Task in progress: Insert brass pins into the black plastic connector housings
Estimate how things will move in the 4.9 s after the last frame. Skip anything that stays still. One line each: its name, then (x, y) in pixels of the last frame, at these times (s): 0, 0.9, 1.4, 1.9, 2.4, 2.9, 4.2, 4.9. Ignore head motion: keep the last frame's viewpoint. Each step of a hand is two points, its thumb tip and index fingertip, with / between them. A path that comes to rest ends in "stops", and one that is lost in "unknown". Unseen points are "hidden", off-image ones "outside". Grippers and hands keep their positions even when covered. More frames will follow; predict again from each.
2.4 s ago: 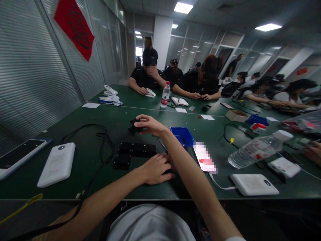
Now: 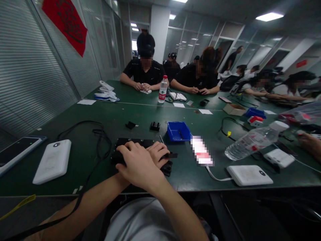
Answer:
flat black plastic cover plate: hidden (171, 156) (169, 152) (167, 149) (165, 145) (164, 145) (170, 149) (170, 148)
right hand: (120, 164)/(119, 152) (120, 160)/(112, 150) (135, 145)/(128, 134) (142, 140)/(138, 128) (171, 141)/(167, 140) (167, 149)/(167, 138) (176, 153)/(176, 143) (179, 151)/(177, 143)

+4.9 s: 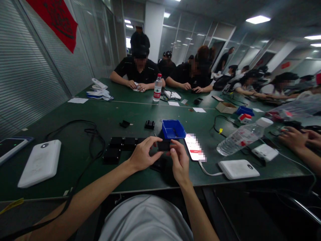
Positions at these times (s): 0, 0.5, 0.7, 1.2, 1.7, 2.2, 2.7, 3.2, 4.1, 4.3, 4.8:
flat black plastic cover plate: (164, 145) (162, 148) (162, 152) (159, 158) (159, 160) stops
left hand: (161, 151)/(162, 141) (157, 149)/(163, 147) (158, 154)/(164, 151) (161, 163)/(164, 159) (160, 166)/(163, 161) (159, 167)/(163, 162) (158, 167)/(162, 162) (161, 170)/(163, 162) (159, 168)/(165, 159) stops
right hand: (172, 148)/(170, 141) (168, 151)/(168, 142) (170, 152)/(166, 151) (170, 156)/(165, 157) (168, 157)/(164, 154) (168, 160)/(163, 155) (167, 160)/(163, 155) (167, 157)/(163, 154) (170, 135)/(168, 130) stops

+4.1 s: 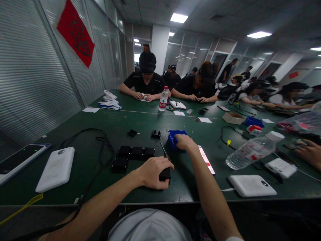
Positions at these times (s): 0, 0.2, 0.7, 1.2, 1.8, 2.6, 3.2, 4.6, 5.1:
small metal pin: hidden hidden hidden hidden hidden hidden (173, 133) (162, 147) (162, 148)
left hand: (166, 181)/(173, 171) (167, 180)/(173, 171) (167, 180)/(173, 172) (166, 179)/(172, 171) (167, 179)/(172, 172) (166, 178)/(172, 171) (172, 180)/(174, 167) (160, 148)/(162, 149) (160, 149)/(161, 151)
right hand: (177, 146)/(174, 140) (177, 146)/(173, 141) (177, 145)/(172, 140) (177, 145)/(172, 139) (178, 146)/(171, 139) (177, 143)/(172, 136) (173, 140)/(171, 131) (162, 150)/(158, 140) (162, 149)/(157, 141)

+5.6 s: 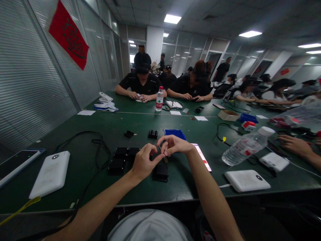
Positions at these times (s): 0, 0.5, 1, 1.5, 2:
left hand: (163, 153)/(156, 154) (169, 167)/(161, 160) (162, 176)/(165, 168) (162, 175)/(163, 170) (162, 172)/(162, 170)
right hand: (166, 156)/(157, 146) (170, 161)/(164, 154) (171, 167)/(169, 156) (169, 168)/(167, 156) (168, 162)/(167, 152)

